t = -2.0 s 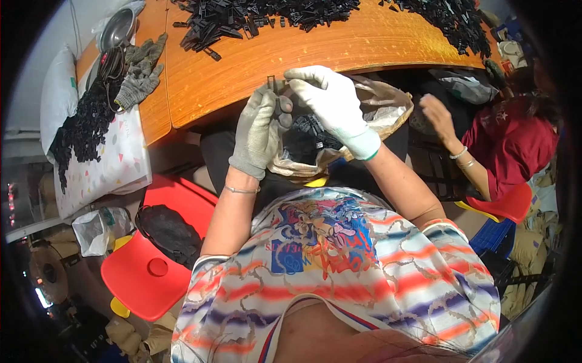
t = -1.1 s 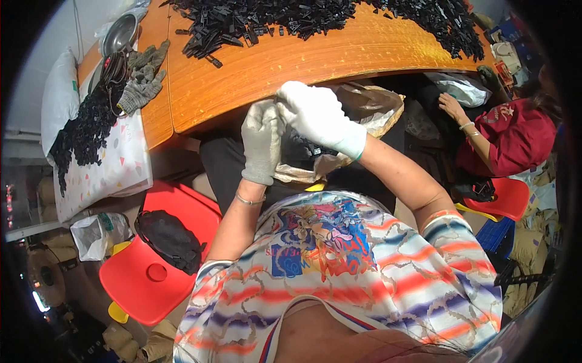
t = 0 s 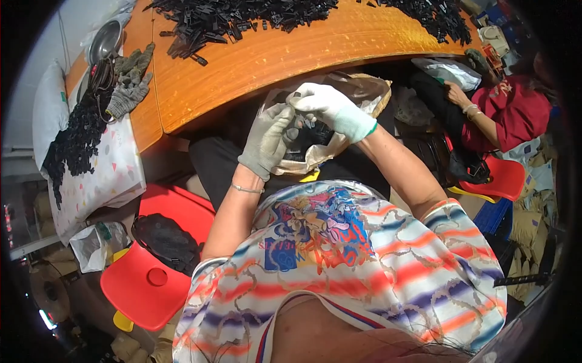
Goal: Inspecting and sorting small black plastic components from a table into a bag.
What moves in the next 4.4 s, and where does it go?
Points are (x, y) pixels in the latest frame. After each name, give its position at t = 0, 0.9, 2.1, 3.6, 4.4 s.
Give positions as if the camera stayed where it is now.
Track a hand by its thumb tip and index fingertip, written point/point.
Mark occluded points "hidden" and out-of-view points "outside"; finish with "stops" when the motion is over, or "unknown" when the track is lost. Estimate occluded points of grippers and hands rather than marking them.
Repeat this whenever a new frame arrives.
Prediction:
tan woven sack: (327, 123) (319, 123) (298, 132) (303, 133) (296, 122)
left hand: (290, 104)/(297, 109) (265, 138)/(256, 126) (241, 127)/(244, 130) (218, 143)/(223, 139) (293, 157)/(291, 142)
right hand: (298, 100)/(293, 103) (302, 165)/(304, 156) (327, 111)/(324, 103) (385, 89)/(386, 79) (272, 98)/(267, 82)

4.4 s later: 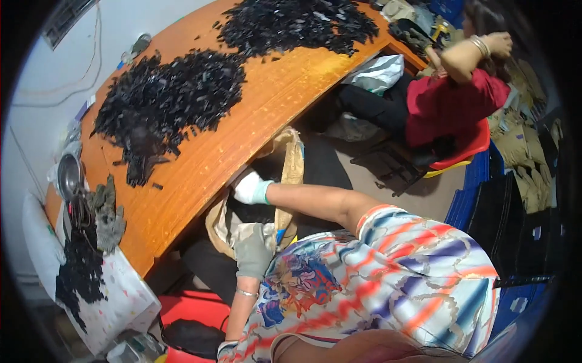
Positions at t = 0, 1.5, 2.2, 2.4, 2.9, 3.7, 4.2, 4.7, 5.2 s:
tan woven sack: (259, 200) (264, 202) (261, 205) (257, 205) (249, 217) (256, 217) stops
black plastic clip: (156, 185) (156, 185) (156, 185) (156, 185) (156, 185) (156, 185) (162, 181) (168, 178) (174, 177)
left hand: (269, 232)/(262, 221) (280, 230)/(280, 226) (288, 243)/(285, 240) (286, 241)/(283, 239) (272, 253)/(268, 248) (188, 217)/(178, 208) (162, 168)/(156, 172) (169, 185)/(160, 177) (175, 182)/(169, 180)
right hand: (232, 184)/(222, 171) (369, 239)/(370, 232) (358, 120)/(342, 113) (339, 89)/(321, 82) (328, 75)/(310, 69) (350, 163)/(345, 159) (262, 149)/(252, 141) (216, 124)/(212, 121) (214, 131)/(209, 126)

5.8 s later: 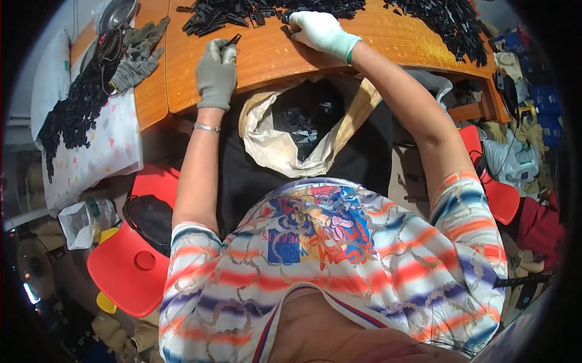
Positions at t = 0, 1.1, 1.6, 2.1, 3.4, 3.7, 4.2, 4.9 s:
black plastic clip: (232, 42) (261, 49) (266, 51) (274, 46) (288, 61) (297, 88) hidden hidden
left hand: (233, 46)/(224, 43) (268, 51)/(268, 48) (278, 54)/(275, 48) (269, 50)/(279, 46) (281, 65)/(287, 69) (293, 86)/(299, 94) (247, 50)/(249, 37) (247, 29)/(240, 24)
right hand: (294, 34)/(295, 27) (280, 59)/(281, 63) (284, 64)/(280, 55) (285, 41)/(281, 35) (309, 49)/(297, 51) (296, 77)/(300, 83) (278, 26)/(275, 23) (280, 38)/(283, 37)

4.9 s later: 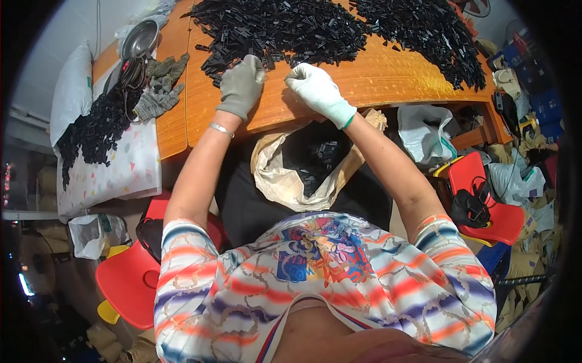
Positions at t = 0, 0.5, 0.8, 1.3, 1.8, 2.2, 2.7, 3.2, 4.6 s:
black plastic clip: hidden (281, 88) (282, 91) (280, 86) (278, 94) (281, 89) (297, 98) (313, 143) hidden
left hand: (260, 70)/(253, 65) (285, 89)/(283, 81) (275, 94)/(282, 85) (280, 93)/(285, 88) (280, 100)/(283, 95) (277, 88)/(285, 100) (293, 104)/(298, 109) (300, 146)/(300, 132) (249, 83)/(249, 77)
right hand: (289, 80)/(292, 79) (287, 78)/(286, 73) (287, 84)/(286, 78) (291, 78)/(289, 73) (285, 90)/(286, 82) (284, 95)/(288, 88) (312, 92)/(302, 91) (302, 88)/(304, 92) (283, 77)/(285, 80)

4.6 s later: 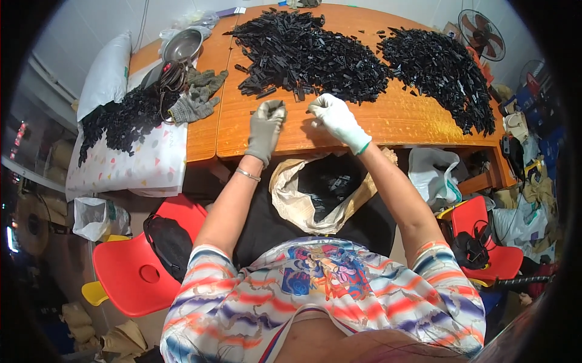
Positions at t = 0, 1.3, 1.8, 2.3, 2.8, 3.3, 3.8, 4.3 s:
black plastic clip: (276, 107) (292, 114) (308, 110) (313, 141) hidden hidden hidden hidden
black plastic clip: (254, 113) (254, 113) (254, 113) (254, 113) (254, 113) (264, 114) (290, 121) (295, 118)
left hand: (281, 108)/(281, 102) (290, 116)/(295, 121) (304, 111)/(309, 120) (308, 137)/(313, 144) (307, 165)/(310, 155) (261, 116)/(260, 111) (287, 122)/(285, 114) (297, 123)/(298, 118)
right hand: (311, 107)/(312, 111) (296, 118)/(301, 115) (313, 111)/(314, 110) (315, 130)/(317, 136) (330, 110)/(331, 113) (329, 103)/(329, 102) (309, 109)/(308, 104) (309, 123)/(307, 118)

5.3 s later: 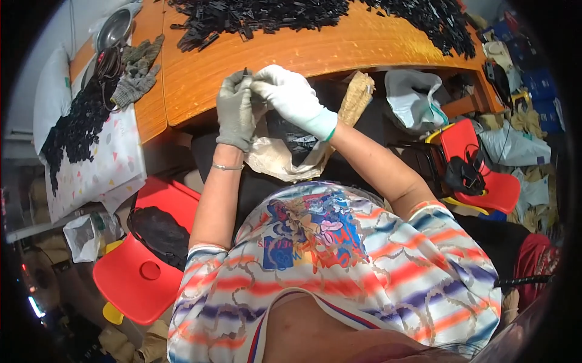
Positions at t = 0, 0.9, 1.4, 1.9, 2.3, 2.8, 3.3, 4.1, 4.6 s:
black plastic clip: (246, 74) (263, 69) (264, 78) (268, 64) (283, 100) hidden hidden hidden hidden
black plastic clip: hidden hidden hidden hidden hidden hidden (236, 35) (247, 45) (252, 48)
small black plastic insert: hidden hidden hidden hidden hidden hidden hidden (263, 44) (279, 32)
left hand: (248, 74)/(247, 71) (260, 75)/(264, 70) (262, 77)/(269, 78) (267, 72)/(274, 74) (285, 104)/(294, 108) (245, 47)/(246, 38) (243, 44)/(236, 41) (256, 44)/(253, 37) (255, 51)/(254, 49)
right hand: (258, 83)/(260, 82) (271, 67)/(268, 62) (272, 81)/(275, 76) (277, 55)/(280, 60) (285, 95)/(294, 99) (262, 31)/(269, 32) (275, 40)/(275, 41) (263, 46)/(267, 42) (278, 42)/(275, 51)

